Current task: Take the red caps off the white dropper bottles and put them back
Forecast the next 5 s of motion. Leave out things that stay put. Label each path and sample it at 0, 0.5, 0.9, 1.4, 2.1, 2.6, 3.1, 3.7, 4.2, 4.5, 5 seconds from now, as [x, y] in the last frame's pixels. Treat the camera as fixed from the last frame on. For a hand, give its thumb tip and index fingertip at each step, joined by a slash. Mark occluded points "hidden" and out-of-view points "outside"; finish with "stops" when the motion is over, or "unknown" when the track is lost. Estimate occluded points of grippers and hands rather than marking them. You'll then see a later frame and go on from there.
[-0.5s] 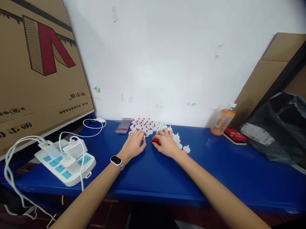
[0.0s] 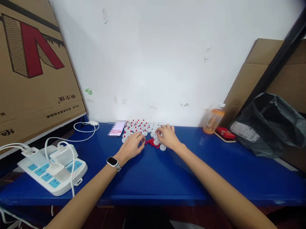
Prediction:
white plastic dropper top: hidden [155, 139] [148, 138] [146, 144] [145, 141] [146, 141] [145, 141] [143, 141] [148, 130] [149, 130] [148, 124]
small red cap: hidden hidden hidden [156, 146] [145, 136] [146, 136] [147, 140] [144, 137] [149, 127] [150, 127] [148, 120]
white dropper top with red cap: hidden hidden hidden hidden hidden hidden hidden [136, 139] [139, 142] [138, 141] [142, 131]
left hand: [144, 142]/[145, 142] [150, 140]/[151, 138] [150, 142]/[152, 138] [148, 146]/[150, 144] [147, 143]/[149, 141] [148, 144]/[149, 142] [147, 144]/[148, 137] [137, 141]/[138, 132] [139, 142]/[139, 138] [140, 140]/[140, 137] [143, 133]/[144, 133]
right hand: [157, 133]/[156, 135] [156, 137]/[157, 138] [155, 138]/[155, 139] [157, 146]/[157, 146] [146, 133]/[146, 135] [148, 134]/[148, 137] [147, 136]/[150, 140] [145, 139]/[145, 138] [150, 130]/[149, 130] [151, 127]/[151, 127] [149, 121]/[150, 121]

